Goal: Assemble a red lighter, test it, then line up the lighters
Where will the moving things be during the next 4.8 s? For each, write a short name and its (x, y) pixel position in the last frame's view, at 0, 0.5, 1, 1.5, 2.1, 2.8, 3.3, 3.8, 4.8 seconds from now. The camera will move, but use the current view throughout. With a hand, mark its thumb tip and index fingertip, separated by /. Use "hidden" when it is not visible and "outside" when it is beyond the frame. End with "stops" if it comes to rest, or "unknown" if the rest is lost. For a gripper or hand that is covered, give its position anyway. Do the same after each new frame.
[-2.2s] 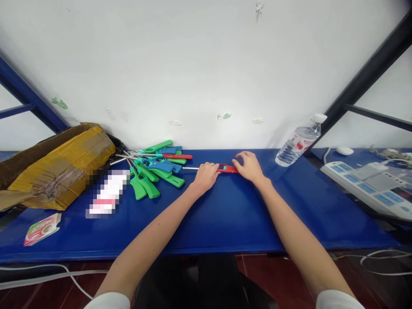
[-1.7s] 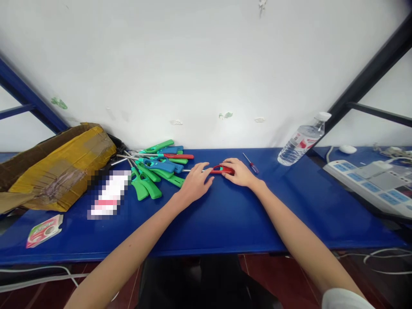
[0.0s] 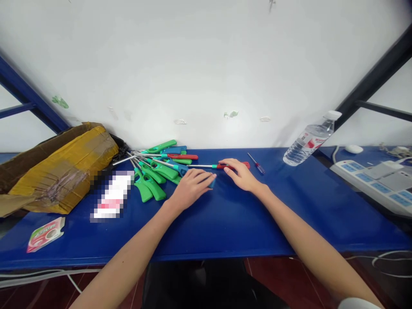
blue utility lighter: (185, 170) (194, 170) (213, 162) (217, 170) (222, 164) (226, 163) stops
left hand: (210, 188)/(216, 177) (216, 189)/(212, 164) (193, 171)/(189, 157) (187, 171)/(192, 165) (194, 171)/(197, 161) (202, 180)/(205, 176) (201, 178)/(203, 174) (193, 177)/(191, 166) (186, 174)/(191, 165)
right hand: (224, 170)/(218, 165) (214, 189)/(213, 189) (239, 157)/(232, 165) (235, 168)/(229, 166) (231, 168)/(228, 165) (233, 165)/(227, 161) (227, 168)/(225, 159) (229, 165)/(225, 160) (227, 169)/(224, 161)

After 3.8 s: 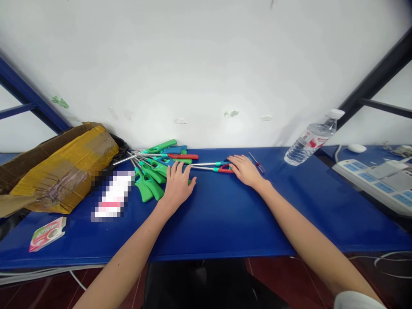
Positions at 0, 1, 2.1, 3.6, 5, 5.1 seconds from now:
red utility lighter: (222, 170) (224, 166) (226, 166) (226, 166) (225, 161) (225, 160)
blue utility lighter: (224, 163) (224, 161) (227, 159) (227, 159) (225, 155) (225, 154)
blue utility lighter: (164, 160) (159, 161) (212, 165) (223, 172) (223, 168) (223, 167)
left hand: (193, 177)/(191, 166) (187, 174)/(191, 165) (225, 201)/(234, 190) (208, 185)/(204, 173) (199, 178)/(197, 168) (196, 177)/(195, 167)
right hand: (230, 165)/(226, 160) (227, 169)/(225, 161) (218, 167)/(214, 172) (230, 168)/(228, 162) (229, 165)/(228, 155) (228, 164)/(227, 155)

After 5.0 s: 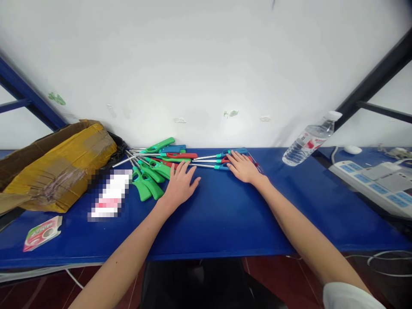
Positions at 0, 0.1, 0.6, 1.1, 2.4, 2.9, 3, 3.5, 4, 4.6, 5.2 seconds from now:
red utility lighter: (172, 155) (172, 155) (172, 155) (172, 155) (177, 163) (193, 165) (198, 168) (208, 171) (219, 169) (221, 175) (226, 174)
left hand: (198, 178)/(196, 168) (195, 176)/(194, 166) (190, 173)/(188, 164) (186, 172)/(182, 163) (180, 166)/(180, 160) (195, 169)/(199, 166) (199, 171)/(202, 168) (202, 175)/(202, 164) (191, 171)/(193, 169) (191, 175)/(195, 174) (197, 175)/(198, 167)
right hand: (228, 165)/(227, 155) (227, 164)/(226, 154) (227, 163)/(227, 155) (225, 166)/(223, 160) (223, 170)/(220, 161) (225, 166)/(218, 160) (228, 164)/(216, 163) (219, 170)/(214, 173) (240, 169)/(234, 165) (233, 177)/(233, 173) (231, 177)/(230, 170)

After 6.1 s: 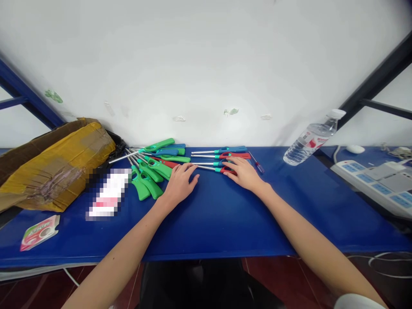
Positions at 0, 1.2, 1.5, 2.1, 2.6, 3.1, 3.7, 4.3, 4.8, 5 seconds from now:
green utility lighter: (154, 164) (154, 164) (154, 164) (154, 164) (154, 164) (155, 164) (158, 165) (202, 176) (223, 154) (230, 145)
left hand: (197, 175)/(198, 167) (191, 170)/(193, 164) (187, 167)/(187, 162) (194, 175)/(193, 170) (193, 176)/(202, 170) (174, 176)/(182, 169) (190, 173)/(197, 163) (224, 204)/(236, 200) (217, 194)/(225, 185) (205, 182)/(207, 175)
right hand: (224, 172)/(222, 164) (227, 167)/(222, 164) (227, 168)/(222, 164) (221, 177)/(220, 162) (221, 176)/(220, 162) (221, 176)/(221, 164) (221, 174)/(218, 165) (215, 170)/(205, 180) (229, 161)/(219, 156) (236, 156)/(231, 149)

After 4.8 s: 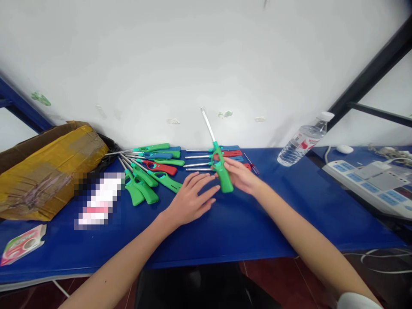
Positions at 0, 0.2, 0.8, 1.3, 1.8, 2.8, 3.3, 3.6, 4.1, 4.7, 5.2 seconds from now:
green utility lighter: (218, 157) (225, 148) (218, 149) stops
blue utility lighter: (156, 154) (156, 154) (156, 154) (156, 154) (156, 154) (156, 154) (156, 154) (156, 154) (157, 155) (161, 156) (212, 167)
left hand: (212, 198)/(220, 189) (200, 185)/(202, 178) (202, 189)/(203, 184) (202, 190)/(203, 184) (202, 190)/(203, 184) (188, 177)/(189, 171) (171, 171)/(169, 163) (173, 172)/(170, 167) (177, 159)/(172, 151) (175, 160)/(179, 153) (222, 198)/(235, 191)
right hand: (223, 164)/(214, 159) (231, 158)/(226, 151) (226, 150)/(221, 147) (222, 149)/(219, 147) (221, 150)/(219, 146) (213, 184)/(209, 181) (212, 190)/(207, 181) (212, 190)/(207, 181) (211, 188)/(206, 181) (211, 188)/(206, 180) (222, 161)/(208, 171)

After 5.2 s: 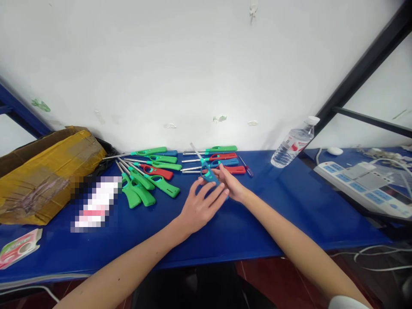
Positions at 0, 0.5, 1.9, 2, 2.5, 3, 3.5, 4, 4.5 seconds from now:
blue utility lighter: (207, 169) (229, 158) (231, 158) (231, 158) (231, 158) (235, 157) stops
left hand: (216, 199)/(228, 192) (206, 186)/(207, 174) (202, 182)/(197, 170) (202, 182)/(197, 170) (203, 174)/(196, 164) (208, 171)/(200, 162) (214, 177)/(208, 165) (220, 179)/(214, 166) (218, 180)/(211, 165)
right hand: (217, 164)/(204, 174) (229, 155)/(224, 154) (235, 153)/(225, 152) (236, 153)/(226, 152) (238, 152)/(227, 151) (240, 153)/(230, 151) (240, 153)/(229, 153) (239, 152)/(229, 152) (239, 155)/(230, 151)

